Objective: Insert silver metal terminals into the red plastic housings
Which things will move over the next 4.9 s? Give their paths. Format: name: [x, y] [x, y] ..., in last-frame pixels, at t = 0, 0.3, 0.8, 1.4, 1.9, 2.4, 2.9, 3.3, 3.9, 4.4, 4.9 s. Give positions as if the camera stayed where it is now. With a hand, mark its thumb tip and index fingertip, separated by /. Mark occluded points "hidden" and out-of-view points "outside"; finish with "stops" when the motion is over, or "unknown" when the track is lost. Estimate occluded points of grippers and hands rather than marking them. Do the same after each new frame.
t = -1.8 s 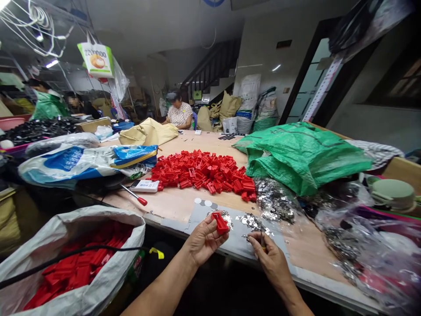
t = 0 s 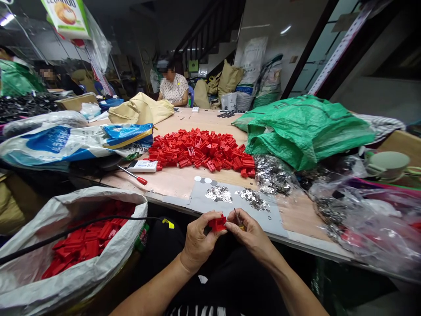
red plastic housing: [218, 224] [218, 225] [217, 222] [223, 233] [221, 235] [206, 217] [204, 214] [205, 214] [216, 213] [216, 215] [218, 218]
small yellow-handled screwdriver: [239, 222] [239, 223] [239, 220] [237, 226] [237, 232] hidden hidden hidden [235, 213] [239, 216] [235, 226]
left hand: [224, 230]/[223, 214] [226, 232]/[224, 216] [225, 228]/[219, 214] [228, 240]/[229, 225] [229, 245]/[224, 228] [210, 219]/[204, 210] [209, 218]/[203, 208] [208, 216]/[204, 204] [219, 216]/[219, 202] stops
right hand: [226, 220]/[230, 222] [226, 221]/[230, 224] [228, 218]/[229, 222] [227, 230]/[233, 231] [230, 237]/[228, 234] [228, 204]/[227, 204] [225, 198]/[225, 200] [228, 196]/[229, 196] [222, 214]/[226, 213] [228, 213]/[230, 217] [229, 225]/[223, 226]

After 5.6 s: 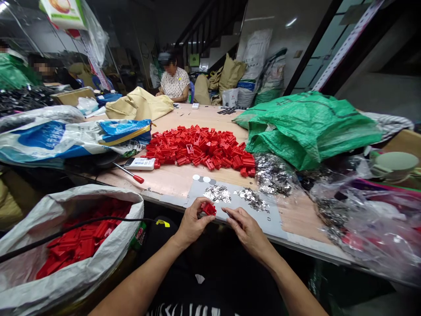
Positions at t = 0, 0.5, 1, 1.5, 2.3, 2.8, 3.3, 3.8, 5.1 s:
red plastic housing: [208, 209] [208, 206] [209, 207] [208, 208] [205, 208] [207, 207] [208, 208] [204, 215] [206, 228]
small yellow-handled screwdriver: [228, 213] [221, 214] [218, 213] [218, 213] [221, 215] [214, 213] hidden hidden [221, 228]
left hand: [215, 217]/[213, 204] [213, 213]/[217, 198] [213, 214]/[216, 201] [213, 214]/[214, 203] [209, 214]/[210, 203] [209, 214]/[214, 200] [209, 214]/[214, 202] [201, 208]/[201, 211] [202, 225]/[204, 228]
right hand: [229, 217]/[221, 210] [222, 214]/[216, 213] [222, 214]/[216, 214] [220, 215]/[214, 213] [221, 217]/[214, 212] [218, 215]/[210, 213] [216, 214]/[211, 215] [218, 222]/[210, 206] [209, 234]/[209, 222]

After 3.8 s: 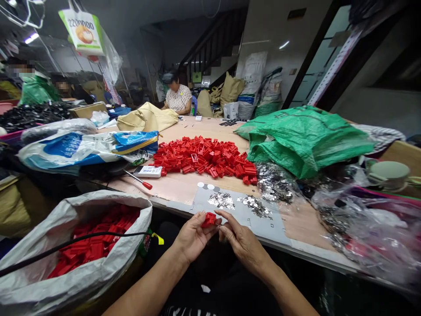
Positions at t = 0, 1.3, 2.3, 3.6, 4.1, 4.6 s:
red plastic housing: [210, 219] [211, 232] [180, 228] hidden hidden hidden
left hand: [206, 212]/[207, 215] [208, 228]/[210, 231] [184, 233]/[180, 220] [146, 205]/[161, 195] [211, 185]/[206, 175] [218, 179]/[218, 166]
right hand: [223, 226]/[215, 211] [215, 237]/[215, 227] [241, 226]/[242, 224] [243, 254]/[242, 249] unknown

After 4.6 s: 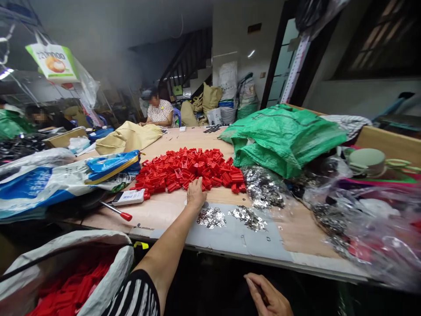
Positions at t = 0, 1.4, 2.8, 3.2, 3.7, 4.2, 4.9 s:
red plastic housing: hidden [204, 306] [210, 267] [207, 266] [216, 281] [209, 282] [209, 282]
small yellow-handled screwdriver: hidden hidden [233, 269] [231, 267] [236, 271] [266, 246] hidden
left hand: [205, 192]/[203, 178] [206, 300]/[208, 289] [218, 276]/[214, 254] [214, 275]/[209, 252] [222, 292]/[222, 271] [217, 292]/[213, 276] [216, 292]/[212, 275]
right hand: [250, 285]/[245, 279] [268, 231]/[267, 232] [225, 266]/[224, 269] [226, 266]/[218, 263] [222, 275]/[232, 277] [252, 243]/[253, 245] [261, 229]/[259, 228]

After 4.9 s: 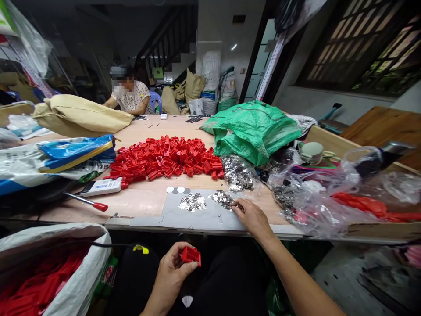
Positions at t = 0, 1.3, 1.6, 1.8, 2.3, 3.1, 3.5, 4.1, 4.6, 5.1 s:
red plastic housing: [191, 255] [180, 238] [182, 242] [181, 242] [182, 242] [183, 231] [187, 225] [192, 227] [193, 224] [193, 208]
small yellow-handled screwdriver: hidden hidden hidden hidden hidden [219, 205] [213, 222] [211, 226] [208, 229] [218, 211]
left hand: [198, 262]/[193, 250] [187, 243]/[182, 231] [188, 247]/[183, 233] [187, 247]/[183, 234] [188, 248]/[183, 234] [186, 231]/[182, 215] [189, 225]/[186, 209] [197, 230]/[196, 214] [195, 226]/[193, 208] [198, 212]/[196, 197]
right hand: [236, 207]/[233, 207] [228, 205]/[227, 204] [210, 205]/[207, 204] [207, 203]/[206, 203] [208, 202]/[207, 203] [209, 207]/[209, 207] [203, 223]/[201, 222] [203, 239]/[194, 239] [203, 233]/[196, 228] [207, 211]/[206, 212]

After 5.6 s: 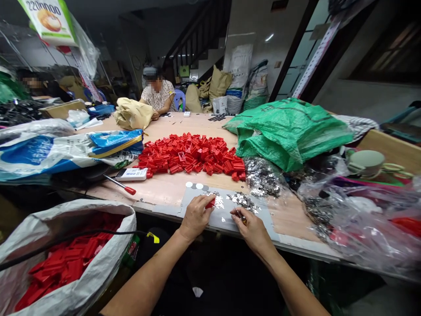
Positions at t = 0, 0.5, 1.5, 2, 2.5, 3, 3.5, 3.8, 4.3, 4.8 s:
red plastic housing: [210, 204] [203, 212] [204, 212] [209, 217] [202, 211] stops
small yellow-handled screwdriver: [241, 217] [226, 213] [221, 216] [223, 219] [222, 217] [214, 218] stops
left hand: [214, 208]/[218, 195] [208, 215]/[205, 203] [204, 212]/[203, 199] [209, 218]/[209, 204] [207, 217]/[207, 203] [208, 218]/[210, 205] [208, 217]/[209, 205] [207, 220]/[208, 208] stops
right hand: [233, 214]/[231, 215] [225, 218]/[225, 220] [216, 214]/[212, 216] [214, 225]/[216, 222] [219, 217]/[214, 212] [216, 218]/[210, 218] stops

